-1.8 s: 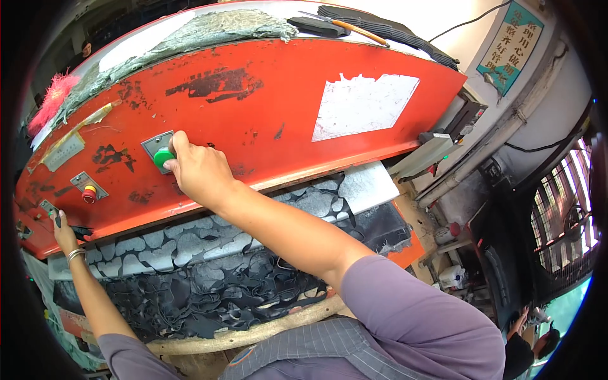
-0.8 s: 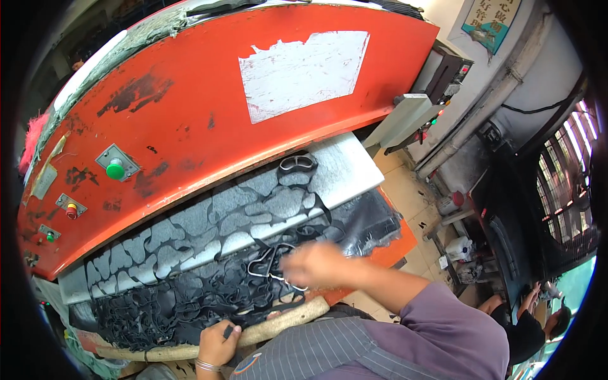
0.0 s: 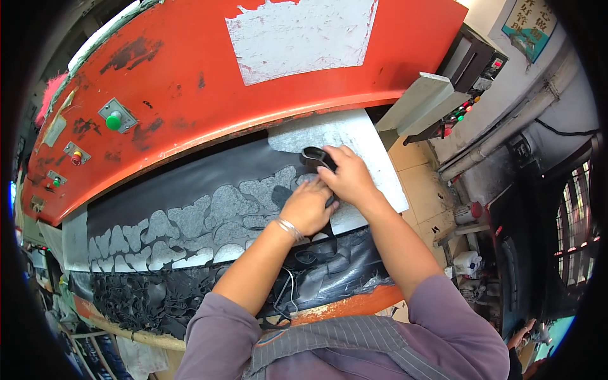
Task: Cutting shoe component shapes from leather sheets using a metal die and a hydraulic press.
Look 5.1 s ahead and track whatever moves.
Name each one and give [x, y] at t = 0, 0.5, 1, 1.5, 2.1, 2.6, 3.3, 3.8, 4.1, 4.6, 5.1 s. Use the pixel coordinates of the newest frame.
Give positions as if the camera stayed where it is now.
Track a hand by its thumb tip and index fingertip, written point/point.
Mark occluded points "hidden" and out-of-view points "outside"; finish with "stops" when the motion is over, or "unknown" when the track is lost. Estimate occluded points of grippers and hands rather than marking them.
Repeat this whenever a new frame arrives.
small metal cutting die: [318, 159] [310, 164] [312, 162] [312, 162] hidden hidden [302, 167] [356, 141] [273, 312] outside [205, 363]
stack of cut black leather pieces: [283, 198] [261, 270] [254, 269] [244, 269] [108, 245] [137, 284] [222, 355] [221, 374] outside outside outside
sliding press table with white cutting board: [233, 258] [233, 258] [233, 258] [233, 258] [233, 258] [233, 258] [219, 252] [146, 292] stops
left hand: [335, 206]/[330, 192] [273, 269]/[270, 268] [270, 265]/[270, 263] [266, 265]/[267, 265] [87, 226]/[87, 223] [109, 256]/[112, 257] [237, 333]/[234, 331] [223, 343]/[224, 342] [238, 343]/[234, 331] outside/[232, 378] outside
right hand: [324, 170]/[329, 148] [324, 179]/[311, 152] [325, 176]/[321, 160] [326, 176]/[320, 157] [190, 218]/[184, 182] [180, 277]/[183, 261] [261, 317]/[262, 305] [342, 150]/[350, 133] [282, 309]/[277, 288] [253, 379]/[246, 375] [213, 350]/[215, 349]

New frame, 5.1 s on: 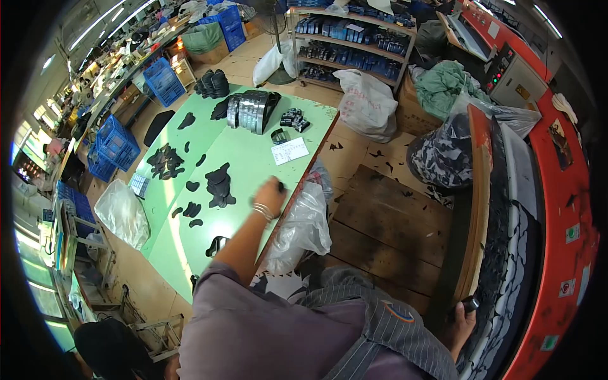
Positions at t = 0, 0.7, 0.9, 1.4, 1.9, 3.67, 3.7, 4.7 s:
large winged metal cutting die: [456, 361] [456, 361] [456, 361] [456, 361] [456, 361] [456, 361] [456, 361] [440, 370]
black leather sheet: [524, 247] [524, 247] [524, 247] [524, 247] [517, 286] [504, 293] [507, 294] [499, 283]
stack of cut black leather pieces: [280, 187] [233, 172] [233, 172] hidden hidden hidden hidden hidden
left hand: [291, 193]/[280, 182] [391, 255]/[391, 244] [407, 252]/[407, 242] [471, 135]/[472, 132] [524, 183]/[523, 171] [517, 182]/[519, 173] [521, 187]/[525, 179] [506, 282]/[511, 281]
right hand: [461, 304]/[460, 307] [484, 368]/[490, 366] [483, 354]/[489, 351] outside [463, 373]/outside outside outside [416, 375]/[421, 378]

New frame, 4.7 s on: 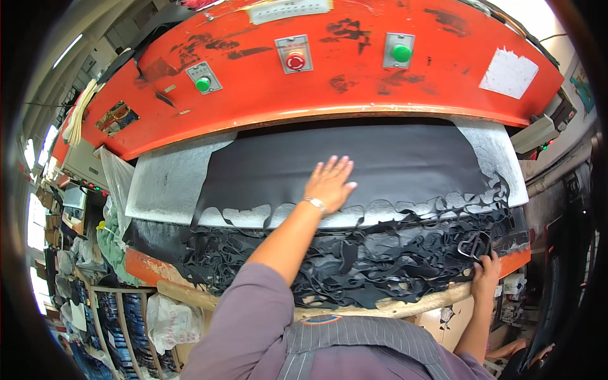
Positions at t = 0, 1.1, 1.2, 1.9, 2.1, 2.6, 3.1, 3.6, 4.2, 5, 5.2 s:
large winged metal cutting die: [475, 246] [230, 185] [232, 185] [226, 186] [223, 191] [224, 192] [225, 194] [226, 195] [272, 181] stops
black leather sheet: [347, 169] [369, 175] stops
sliding press table with white cutting board: [328, 230] [328, 230] [328, 230] [328, 230] [328, 230] [328, 230] [281, 235] [282, 228] stops
left hand: [351, 186]/[346, 164] [215, 209]/[204, 187] [214, 208]/[205, 187] [206, 207]/[197, 186] [200, 201]/[189, 183] [198, 170]/[205, 187] [226, 295]/[223, 296] [215, 256]/[210, 243] [243, 200]/[230, 175] [239, 197]/[228, 173] [200, 162]/[201, 158]
right hand: [478, 269]/[482, 261] [243, 201]/[238, 187] [250, 201]/[247, 181] [244, 206]/[245, 182] [262, 204]/[272, 171] [468, 117]/[504, 119] [206, 240]/[199, 231] [213, 194]/[214, 192] [273, 174]/[290, 164] [275, 195]/[286, 160] [418, 104]/[446, 95]

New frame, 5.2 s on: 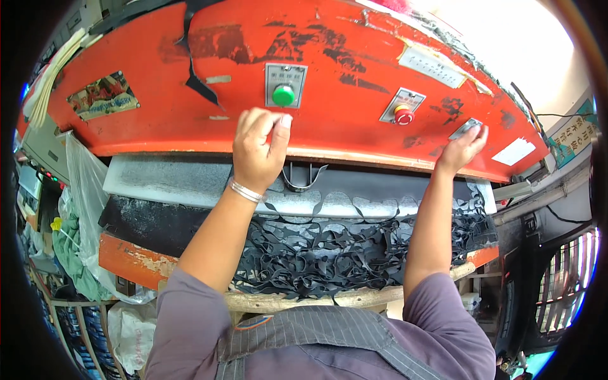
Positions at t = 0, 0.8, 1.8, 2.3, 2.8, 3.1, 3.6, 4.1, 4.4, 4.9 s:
large winged metal cutting die: [304, 176] hidden [341, 166] [341, 167] [352, 178] [347, 180] [341, 182] [334, 185] [352, 161] [381, 176]
sliding press table with white cutting board: [309, 223] [305, 226] [315, 230] [315, 230] [315, 230] [315, 230] [324, 237] [319, 225] [329, 223] [329, 223]
left hand: [284, 124]/[281, 121] [261, 293]/[257, 293] [306, 192]/[305, 159] [302, 194]/[301, 160] [287, 141]/[287, 134] [288, 141]/[281, 151] [351, 298]/[348, 294] [352, 294]/[342, 292] [344, 229]/[338, 209] [352, 194]/[337, 162]
right hand: [469, 124]/[478, 123] [289, 185]/[279, 179] [350, 170]/[362, 165] [354, 194]/[360, 166] [441, 146]/[460, 132] [458, 150]/[480, 137] [357, 312]/[360, 295] [327, 175]/[327, 172] [359, 148]/[362, 146] [385, 190]/[395, 174]

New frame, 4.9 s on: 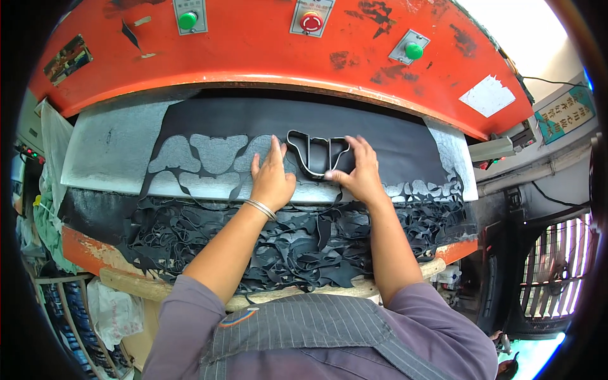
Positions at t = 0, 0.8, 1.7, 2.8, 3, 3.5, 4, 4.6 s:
large winged metal cutting die: [318, 154] [318, 158] hidden [313, 164] [315, 158] [358, 155] stops
left hand: [289, 175]/[271, 138] [232, 136]/[225, 117] [151, 140]/[148, 156] [287, 260]/[283, 257] [290, 217]/[290, 211] [330, 181]/[323, 145] [329, 176]/[321, 151] [326, 176]/[322, 158]
right hand: [328, 171]/[343, 152] [366, 153]/[392, 124] [429, 167]/[425, 167] [294, 157]/[292, 154] [302, 148]/[299, 147] [373, 153]/[376, 155] [373, 180]/[376, 153] [372, 181]/[376, 155]

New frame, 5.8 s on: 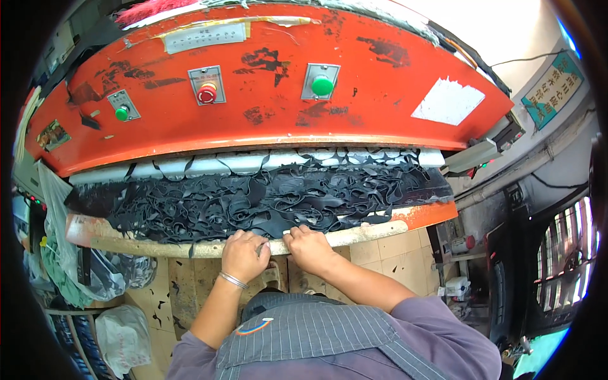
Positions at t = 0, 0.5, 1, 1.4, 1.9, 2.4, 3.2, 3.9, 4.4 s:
large winged metal cutting die: hidden [269, 151] [318, 135] [323, 141] [322, 142] [324, 142] [324, 142] [337, 122] [357, 138]
sliding press table with white cutting board: [261, 195] [270, 200] [270, 200] [270, 200] [270, 200] [270, 200] [282, 191] [306, 172] [306, 172]
left hand: [267, 246]/[265, 244] [257, 187]/[255, 189] [297, 146]/[284, 125] [301, 151]/[287, 127] [298, 151]/[284, 127] [142, 114]/[120, 112] [301, 238]/[297, 238] [322, 150]/[316, 134] [338, 159]/[330, 137]
right hand: [293, 251]/[291, 242] [267, 138]/[268, 138] [336, 126]/[342, 117] [330, 158]/[339, 136] [331, 160]/[337, 131] [319, 95]/[334, 81] [326, 250]/[325, 236] [341, 119]/[343, 118] [373, 156]/[374, 138]

